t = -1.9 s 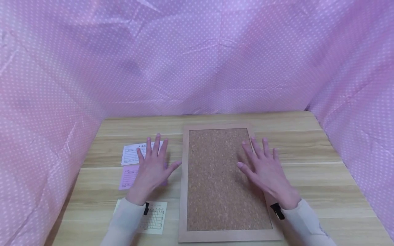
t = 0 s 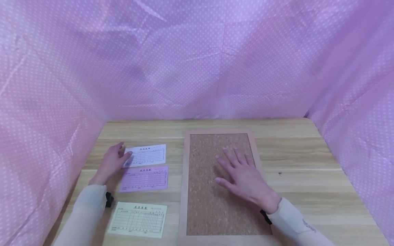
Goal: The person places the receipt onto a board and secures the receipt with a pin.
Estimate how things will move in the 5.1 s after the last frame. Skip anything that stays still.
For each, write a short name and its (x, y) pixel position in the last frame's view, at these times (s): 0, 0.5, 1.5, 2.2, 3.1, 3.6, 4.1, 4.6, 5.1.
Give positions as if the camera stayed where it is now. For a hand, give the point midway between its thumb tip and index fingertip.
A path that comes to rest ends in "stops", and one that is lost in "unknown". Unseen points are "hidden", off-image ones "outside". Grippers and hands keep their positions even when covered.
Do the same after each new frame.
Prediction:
white receipt: (145, 156) (144, 157) (152, 146) (182, 148) (204, 154) (209, 154) (212, 155) (216, 156) (218, 156)
left hand: (123, 148) (123, 154) (130, 144) (159, 145) (182, 149) (186, 149) (190, 150) (193, 149) (193, 145)
right hand: (215, 169) (211, 171) (212, 159) (221, 151) (228, 144) (229, 143) (232, 146) (236, 150) (239, 150)

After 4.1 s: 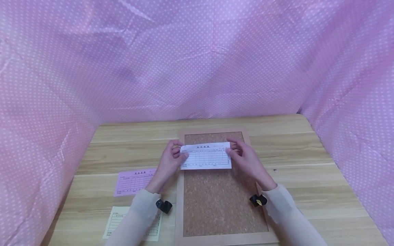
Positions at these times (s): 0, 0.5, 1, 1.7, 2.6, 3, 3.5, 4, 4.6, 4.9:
white receipt: (206, 156) (209, 157) (212, 156) (213, 155) stops
left hand: (183, 151) (187, 151) (187, 146) (191, 148) (193, 147) (193, 148) (193, 148) (192, 148) (199, 153) (200, 156)
right hand: (226, 146) (230, 149) (233, 149) (234, 150) (232, 148) (233, 147) (233, 147) (232, 148) (231, 151) (230, 154)

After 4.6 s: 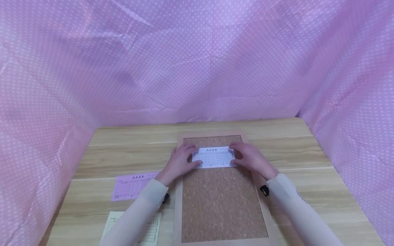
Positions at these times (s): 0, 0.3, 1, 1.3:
right hand: (230, 155) (229, 158) (231, 159) (241, 150)

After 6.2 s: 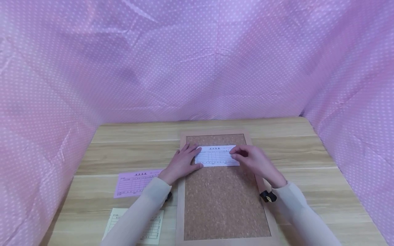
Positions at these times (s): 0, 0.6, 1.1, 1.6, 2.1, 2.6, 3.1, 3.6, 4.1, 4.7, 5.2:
small green pin: (231, 154) (220, 146) (217, 145) (215, 146) (215, 148) (214, 148) (214, 148) hidden hidden hidden hidden
right hand: (231, 156) (220, 147) (216, 145) (215, 146) (214, 147) stops

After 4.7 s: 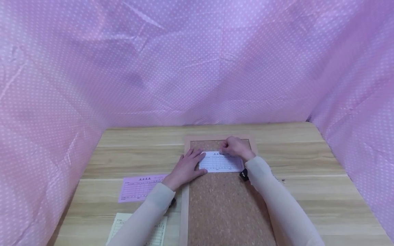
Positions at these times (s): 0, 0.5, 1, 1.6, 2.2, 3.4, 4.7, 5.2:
right hand: (220, 153) (220, 153) (219, 152) (221, 149) (232, 147) (241, 162) (237, 184) (235, 186)

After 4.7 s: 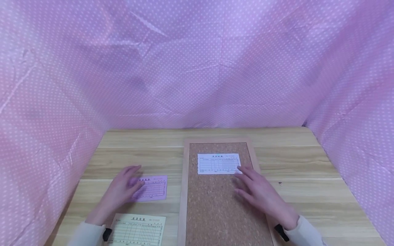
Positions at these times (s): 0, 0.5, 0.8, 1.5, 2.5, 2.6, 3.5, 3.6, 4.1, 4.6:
pink receipt: (144, 189) (144, 189) (142, 189) (144, 183) (184, 178) (188, 178) (207, 183) (208, 183) (213, 181) (217, 183)
left hand: (139, 176) (126, 183) (124, 186) (126, 183) (163, 175) (167, 175) (187, 177) (188, 177) (190, 172) (194, 178)
right hand: (235, 184) (233, 186) (233, 186) (232, 185) (229, 183) (229, 183) (231, 176) (232, 176) (238, 175) (239, 179)

